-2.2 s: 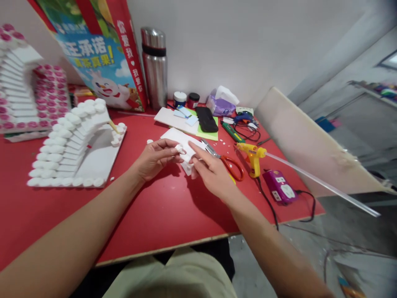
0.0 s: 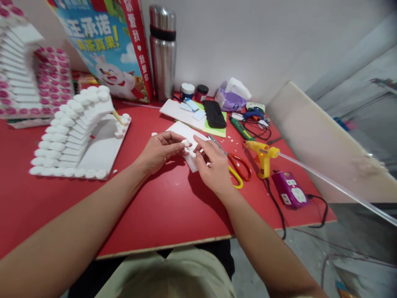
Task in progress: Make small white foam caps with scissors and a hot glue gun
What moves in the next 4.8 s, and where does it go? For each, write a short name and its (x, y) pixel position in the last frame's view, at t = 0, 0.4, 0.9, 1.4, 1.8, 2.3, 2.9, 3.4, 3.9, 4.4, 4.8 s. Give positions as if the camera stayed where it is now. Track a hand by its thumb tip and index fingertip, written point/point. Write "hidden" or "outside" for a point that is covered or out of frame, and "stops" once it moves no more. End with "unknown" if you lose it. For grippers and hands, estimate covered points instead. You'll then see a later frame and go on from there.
left hand: (188, 145)/(182, 141) (188, 145)/(185, 142) (188, 146)/(184, 143) (192, 151)/(192, 147) (189, 149)/(187, 144) (191, 151)/(186, 148) (192, 152)/(186, 148) (193, 150)/(187, 146) (193, 152)/(187, 148) (192, 152)/(187, 148) (193, 149)/(186, 144)
right hand: (199, 153)/(190, 137) (197, 154)/(187, 141) (198, 153)/(186, 144) (198, 152)/(190, 149) (197, 151)/(194, 148) (196, 155)/(190, 153) (198, 153)/(192, 152) (197, 154)/(193, 147) (198, 154)/(193, 152) (196, 156)/(189, 152) (200, 151)/(195, 145)

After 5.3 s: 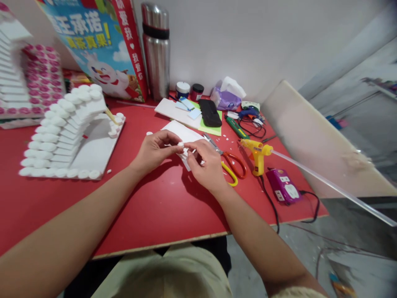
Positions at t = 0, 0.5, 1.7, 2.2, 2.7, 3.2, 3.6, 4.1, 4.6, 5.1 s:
left hand: (186, 148)/(180, 144) (187, 149)/(183, 146) (188, 152)/(190, 148) (188, 152)/(189, 149) (185, 149)/(186, 147) (185, 151)/(186, 149) (186, 152)/(185, 149) (187, 153)/(186, 150) (185, 152)/(186, 149) (183, 150)/(184, 146)
right hand: (191, 153)/(183, 148) (190, 150)/(186, 148) (191, 150)/(190, 153) (189, 150)/(189, 155) (188, 150)/(188, 153) (189, 150)/(190, 155) (189, 150)/(190, 155) (188, 152)/(190, 155) (192, 148)/(194, 151) (262, 168)/(259, 164)

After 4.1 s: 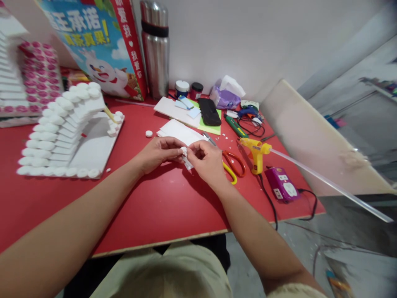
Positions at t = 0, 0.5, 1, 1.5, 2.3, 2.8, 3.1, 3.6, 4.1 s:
yellow hot glue gun: (256, 150) (256, 150) (256, 150) (243, 153) (215, 159) stops
right hand: (188, 150)/(189, 154) (192, 146)/(193, 150) (260, 166)/(258, 163) unknown

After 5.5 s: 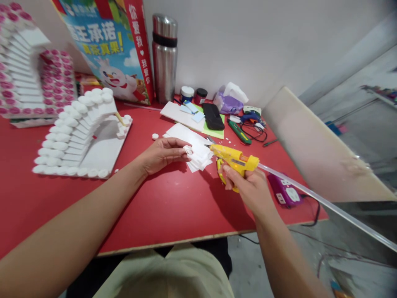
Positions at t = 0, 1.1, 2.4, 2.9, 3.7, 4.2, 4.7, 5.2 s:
yellow hot glue gun: (236, 159) (260, 155) stops

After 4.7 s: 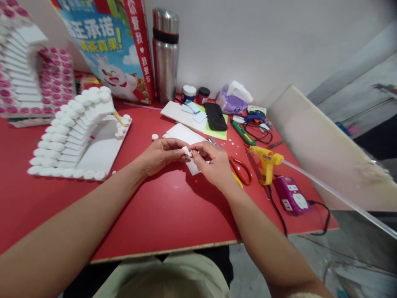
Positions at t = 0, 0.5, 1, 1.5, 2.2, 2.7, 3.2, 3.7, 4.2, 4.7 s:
left hand: (187, 151)/(189, 148) (187, 152)/(189, 149) (186, 151)/(188, 145) (187, 151)/(188, 144) (187, 152)/(188, 145) (191, 154)/(193, 138) (191, 154)/(190, 147) (193, 152)/(190, 147) (196, 151)/(191, 148) (192, 151)/(191, 143)
right hand: (194, 152)/(188, 151) (193, 153)/(187, 151) (194, 152)/(189, 149) (196, 151)/(188, 148) (196, 154)/(186, 153) (197, 144)/(198, 150) (189, 151)/(192, 152) (188, 152)/(192, 150) (188, 152)/(193, 149) (193, 148)/(197, 142)

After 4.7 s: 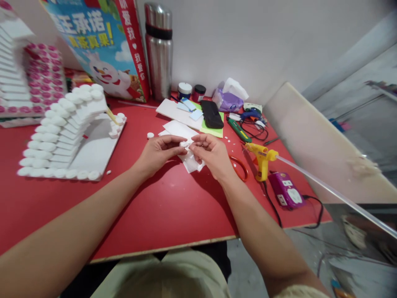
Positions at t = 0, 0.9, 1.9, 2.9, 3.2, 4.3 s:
left hand: (188, 149)/(186, 141) (189, 150)/(186, 145) (186, 146)/(188, 144) (183, 143)/(187, 140) (182, 142)/(184, 139) (186, 150)/(191, 142)
right hand: (189, 146)/(193, 140) (189, 145)/(191, 143) (189, 145)/(189, 148) (191, 141)/(193, 147) (198, 138)/(201, 145) (193, 149)/(193, 156)

